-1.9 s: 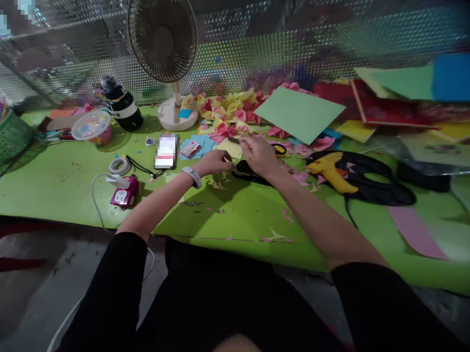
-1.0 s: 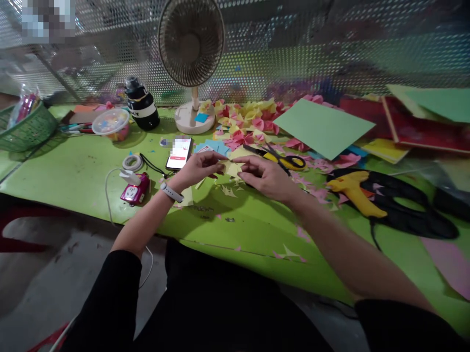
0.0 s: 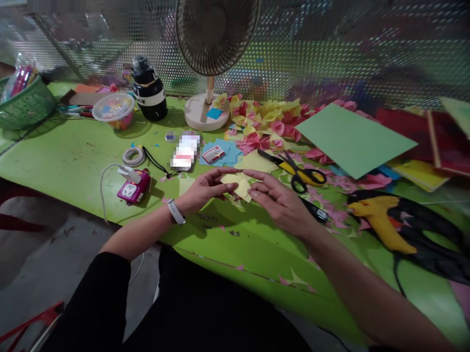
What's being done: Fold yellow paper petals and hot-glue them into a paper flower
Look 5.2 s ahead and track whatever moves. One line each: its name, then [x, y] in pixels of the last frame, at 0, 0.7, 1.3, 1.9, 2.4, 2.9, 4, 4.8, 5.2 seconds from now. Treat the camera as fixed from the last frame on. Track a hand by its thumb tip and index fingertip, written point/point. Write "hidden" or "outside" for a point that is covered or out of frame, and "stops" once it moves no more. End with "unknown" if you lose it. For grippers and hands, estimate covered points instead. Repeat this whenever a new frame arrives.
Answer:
yellow paper petal piece: [238, 184] [237, 186] [238, 191] [240, 193] [237, 191] [238, 196] [243, 184] [237, 187] [237, 186]
left hand: [235, 188]/[238, 172] [236, 189]/[239, 174] [239, 195]/[239, 172] [241, 204]/[239, 166] [239, 198]/[237, 162] [240, 202]/[244, 172] [232, 187]/[237, 166] [233, 191]/[234, 160] [234, 188]/[235, 166]
right hand: [249, 192]/[239, 173] [249, 191]/[237, 176] [242, 199]/[235, 175] [243, 200]/[236, 173] [243, 198]/[232, 185] [244, 197]/[240, 186] [248, 188]/[250, 168] [247, 190]/[241, 181] [250, 190]/[241, 183]

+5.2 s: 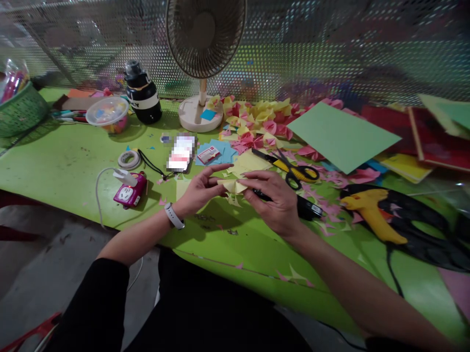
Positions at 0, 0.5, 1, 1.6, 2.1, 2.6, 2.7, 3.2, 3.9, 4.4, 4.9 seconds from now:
yellow paper petal piece: [233, 186] [229, 186] [234, 182] [234, 181] [233, 182] [236, 186] [234, 187] [244, 178] [238, 183] [232, 185] [231, 181]
left hand: [230, 188]/[231, 166] [229, 187]/[229, 166] [226, 184]/[229, 170] [227, 184]/[229, 173] [226, 185]/[229, 173] [229, 188]/[233, 180] [229, 188]/[232, 181] [226, 181]/[236, 174] [228, 186]/[234, 179] [225, 187]/[228, 186] [221, 189]/[229, 181]
right hand: [246, 189]/[236, 183] [239, 194]/[228, 183] [255, 181]/[249, 170] [253, 183]/[244, 174] [248, 187]/[243, 179] [246, 189]/[234, 180] [245, 190]/[232, 181] [245, 185]/[239, 184] [246, 188]/[237, 182] [241, 193]/[230, 183] [235, 200]/[226, 179]

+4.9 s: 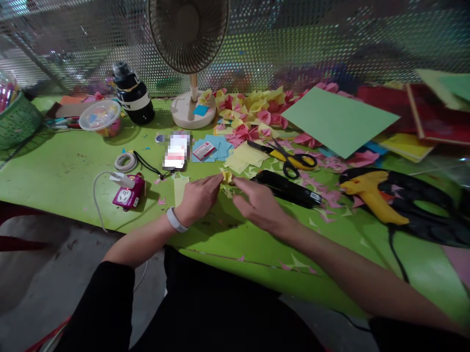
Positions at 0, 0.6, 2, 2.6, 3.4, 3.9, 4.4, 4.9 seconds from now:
yellow paper petal piece: [227, 176] [229, 176] [238, 172] [236, 176] [233, 186] [231, 192] [234, 177] [231, 176]
left hand: [218, 185]/[226, 176] [222, 180]/[223, 180] [225, 186]/[225, 173] [224, 185]/[229, 179] [224, 185]/[224, 183] [226, 188]/[226, 187] [226, 184]/[224, 171] [227, 185]/[227, 179]
right hand: [232, 194]/[222, 174] [237, 183]/[229, 182] [242, 177]/[246, 183] [248, 181]/[238, 179] [252, 185]/[248, 183] [247, 198]/[238, 197] [245, 181]/[241, 181] [240, 184]/[237, 182]

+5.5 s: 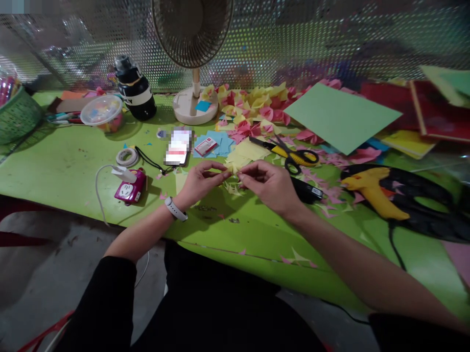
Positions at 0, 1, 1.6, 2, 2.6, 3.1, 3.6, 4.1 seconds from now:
yellow paper petal piece: [233, 170] [233, 167] [230, 162] [231, 161] [229, 162] [224, 167] [225, 166] [239, 190]
yellow hot glue gun: [372, 186] [372, 186] [372, 182] [371, 180] [423, 156] [266, 181] [269, 181] [290, 167]
left hand: [230, 175]/[226, 173] [229, 171]/[221, 169] [226, 171]/[218, 166] [227, 171]/[219, 168] [227, 170]/[218, 168] [228, 175]/[217, 172] [229, 176]/[221, 173] [233, 191]/[231, 186]
right hand: [237, 177]/[240, 177] [235, 173]/[240, 173] [303, 166]/[299, 164] [358, 192]/[380, 190] [380, 172]/[398, 167] [256, 200]/[255, 192] [258, 202]/[259, 197] [261, 186]/[265, 171]

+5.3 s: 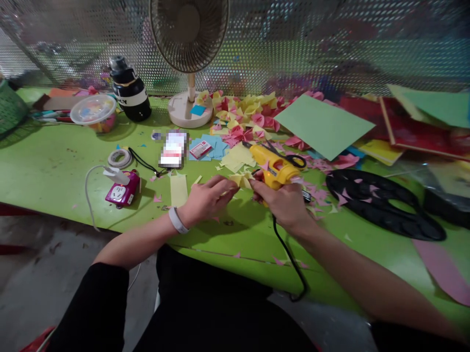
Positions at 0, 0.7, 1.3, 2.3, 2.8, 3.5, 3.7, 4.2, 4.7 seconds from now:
yellow paper petal piece: [242, 180] [227, 174] [221, 170] [222, 171] [222, 171] [221, 170] [221, 166] [214, 152] [194, 138]
yellow hot glue gun: [273, 167] [276, 176] [264, 188] [261, 188] [260, 188] [255, 189] [323, 172] [376, 198] hidden
left hand: [236, 193]/[235, 188] [230, 181]/[217, 179] [227, 179]/[215, 176] [228, 181]/[216, 177] [228, 181]/[216, 178] [227, 179]/[216, 176] [223, 174]/[213, 171] [215, 161]/[205, 158] [198, 146]/[189, 148]
right hand: [245, 181]/[255, 181] [249, 192]/[254, 187] [245, 209]/[249, 200] [242, 204]/[249, 202] [243, 205]/[250, 202] [244, 205]/[252, 206] [289, 188]/[297, 185] [356, 205]/[376, 210] unknown

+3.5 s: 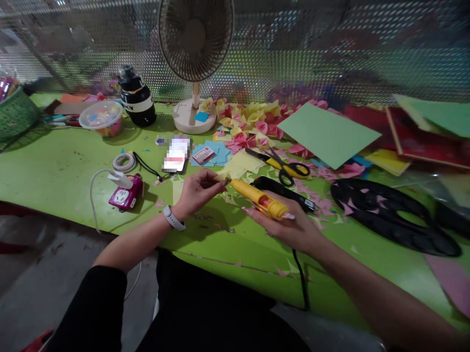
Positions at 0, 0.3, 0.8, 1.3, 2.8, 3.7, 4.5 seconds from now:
yellow paper petal piece: [224, 177] [224, 172] [217, 159] [199, 145] [206, 153] [224, 170] [226, 170]
yellow hot glue gun: [258, 198] [327, 182] [385, 210] hidden [376, 218] stops
left hand: [230, 186]/[219, 183] [227, 180]/[216, 178] [219, 168]/[209, 165] [202, 153]/[193, 154] [207, 160]/[199, 162] [220, 182]/[222, 178] [224, 182]/[224, 178]
right hand: [247, 213]/[255, 213] [293, 197]/[301, 195] [364, 217]/[386, 223] unknown

